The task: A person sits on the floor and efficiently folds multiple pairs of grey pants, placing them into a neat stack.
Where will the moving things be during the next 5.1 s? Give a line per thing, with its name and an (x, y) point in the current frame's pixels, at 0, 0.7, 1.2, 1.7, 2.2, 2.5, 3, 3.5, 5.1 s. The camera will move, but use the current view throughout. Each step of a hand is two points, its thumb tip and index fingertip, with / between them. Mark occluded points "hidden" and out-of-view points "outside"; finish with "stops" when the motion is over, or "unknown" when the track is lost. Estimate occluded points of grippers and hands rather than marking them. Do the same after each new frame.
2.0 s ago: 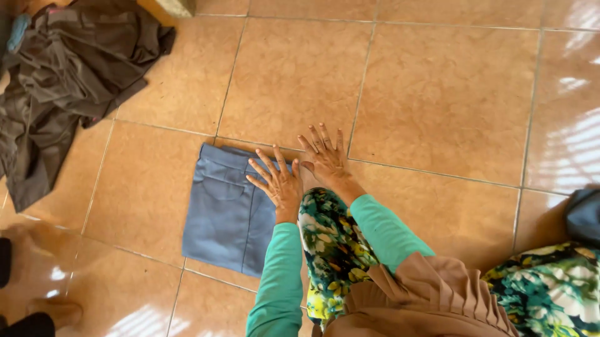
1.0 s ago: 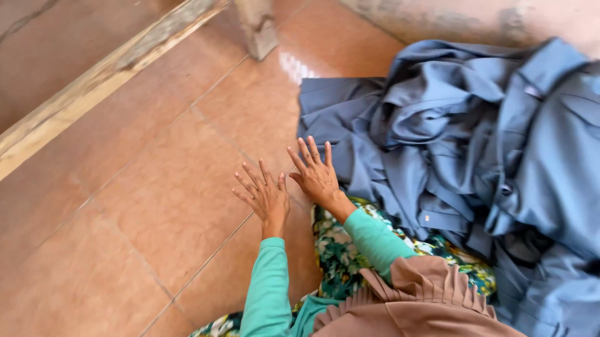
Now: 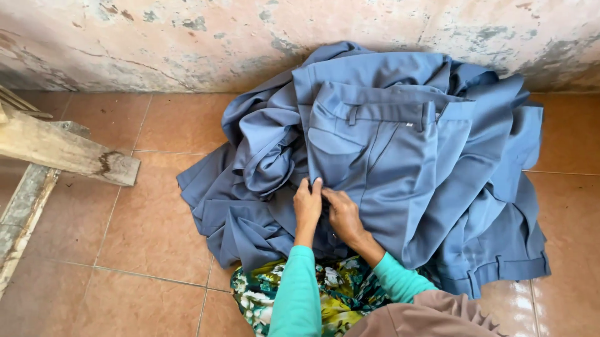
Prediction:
grey-blue pants: (389, 168) (343, 201) (321, 203) (327, 235) (325, 244) (325, 238) (275, 247) (242, 295) outside
left hand: (320, 178)/(310, 175) (272, 197)/(258, 188) (250, 214)/(269, 219) (191, 319)/(213, 296) (177, 326)/(209, 294) (198, 301)/(207, 295) outside outside outside
right hand: (334, 199)/(320, 190) (385, 171)/(387, 157) (282, 203)/(286, 165) (250, 302)/(246, 316) (238, 313)/(225, 312) (251, 318)/(236, 310) (209, 321)/(209, 321) outside outside

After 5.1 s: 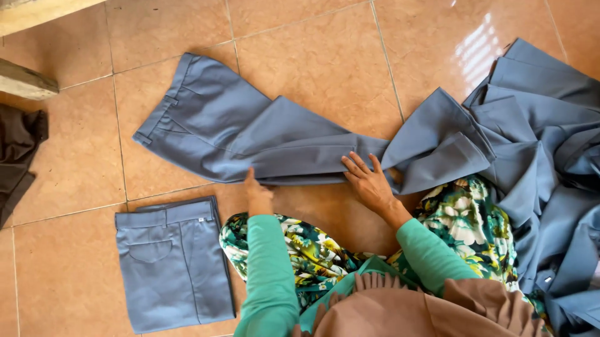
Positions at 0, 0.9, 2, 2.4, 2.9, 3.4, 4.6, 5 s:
grey-blue pants: (300, 145) (279, 127) (255, 119) (256, 81) (271, 128) (272, 124) (277, 126) (278, 130)
left hand: (247, 165)/(260, 180) (225, 137)/(247, 135) (204, 118)/(220, 119) (169, 100)/(185, 88) (239, 163)/(223, 176) (300, 170)/(300, 166) (252, 157)/(248, 171) (285, 163)/(272, 152)
right hand: (354, 179)/(346, 174) (356, 159)/(367, 160) (363, 142)/(359, 124) (402, 82)/(387, 73) (395, 154)/(390, 144) (394, 139)/(403, 129) (398, 147)/(415, 139) (397, 138)/(408, 128)

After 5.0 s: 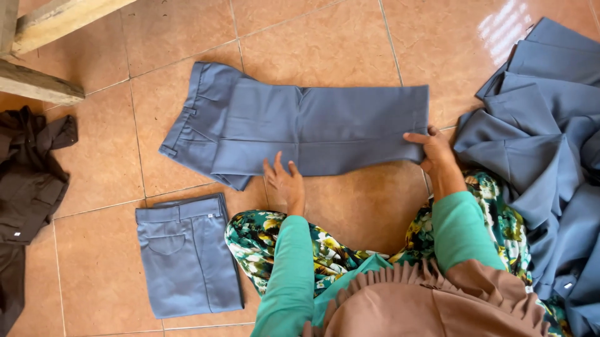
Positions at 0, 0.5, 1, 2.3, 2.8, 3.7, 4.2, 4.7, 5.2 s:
grey-blue pants: (286, 129) (339, 137) (310, 134) (340, 142) (331, 142) (331, 142) (331, 142) (347, 147) (289, 180)
left hand: (292, 163)/(279, 153) (410, 171)/(411, 151) (299, 146)/(299, 148) (289, 152)/(294, 152) (315, 152)/(298, 133) (295, 123)/(283, 108) (289, 159)/(277, 148) (309, 181)/(288, 178) (256, 190)/(259, 178)
right hand: (407, 136)/(420, 125) (462, 108)/(468, 64) (357, 142)/(361, 119) (330, 142)/(333, 121) (347, 138)/(353, 119) (366, 101)/(375, 82) (368, 140)/(370, 121) (369, 210)/(363, 166) (365, 195)/(346, 183)

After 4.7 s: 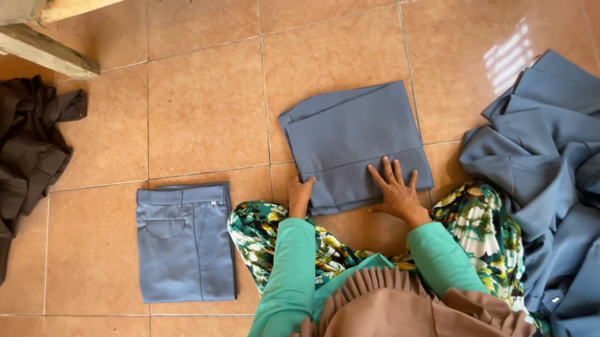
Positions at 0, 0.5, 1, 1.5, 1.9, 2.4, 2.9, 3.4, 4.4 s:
grey-blue pants: (356, 148) (301, 168) (343, 129) (344, 141) (296, 158) (147, 239) (187, 241) (197, 235) (197, 235)
left hand: (315, 177)/(294, 173) (269, 173)/(271, 165) (361, 168)/(363, 186) (344, 177)/(328, 181) (262, 191)/(259, 180) (175, 289)/(162, 286) (209, 284)/(179, 304) (213, 214)/(190, 207) (352, 150)/(338, 132)
right hand: (371, 211)/(370, 168) (372, 193)/(355, 179) (381, 172)/(391, 164) (383, 155)/(388, 152) (354, 112)/(356, 108) (187, 179)/(196, 155) (226, 195)/(226, 172) (225, 208)/(204, 190) (373, 158)/(382, 130)

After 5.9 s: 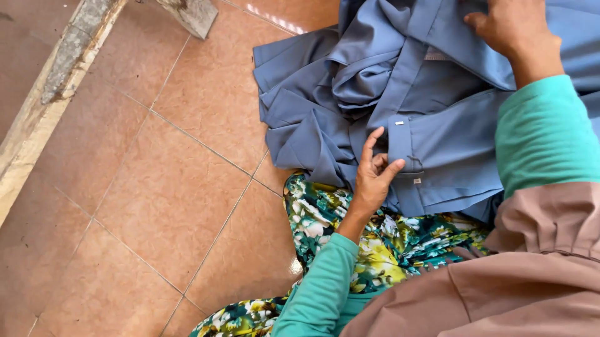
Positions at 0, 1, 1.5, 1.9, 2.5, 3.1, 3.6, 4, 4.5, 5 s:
grey-blue pants: (455, 154) (413, 157) (376, 123) (274, 115) (254, 156) (263, 197) (258, 205) (211, 238) (185, 262) (115, 269)
left hand: (401, 165)/(381, 130) (327, 140)/(323, 126) (255, 104)/(248, 100) (117, 178)/(115, 171) (157, 258)/(159, 256) (187, 312)/(192, 312) (182, 267)/(204, 260) (186, 304)/(207, 304) (173, 280)/(190, 265) (78, 335)/(92, 311)
right hand: (472, 16)/outside (378, 155)/(380, 138) (409, 75)/(424, 63) (254, 84)/(256, 87) (230, 144)/(235, 146) (243, 238)/(248, 241) (244, 235)/(249, 238) (242, 241)/(247, 243) (255, 235)/(255, 237) (164, 199)/(164, 199)

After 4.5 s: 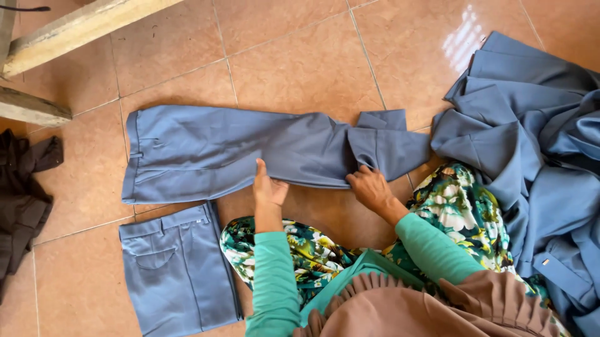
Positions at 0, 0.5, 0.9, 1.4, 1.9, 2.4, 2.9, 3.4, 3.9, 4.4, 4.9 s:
grey-blue pants: (277, 152) (265, 111) (270, 150) (273, 150) (271, 149) (282, 144) (313, 135) (280, 142) (303, 138) (366, 129) (360, 140)
left hand: (255, 158)/(270, 157) (174, 137)/(193, 127) (234, 186)/(219, 199) (298, 192)/(299, 173) (296, 191)/(297, 174) (320, 193)/(324, 174) (380, 155)/(385, 151) (278, 160)/(262, 165) (303, 177)/(296, 162) (367, 180)/(365, 163) (293, 148)/(307, 151)
right hand: (354, 181)/(351, 182) (384, 91)/(385, 92) (408, 155)/(406, 142) (387, 127)/(392, 121) (381, 153)/(401, 145) (422, 123)/(433, 110) (413, 91)/(419, 54) (384, 138)/(391, 124) (402, 133)/(409, 121) (492, 106)/(492, 88) (348, 167)/(342, 145)

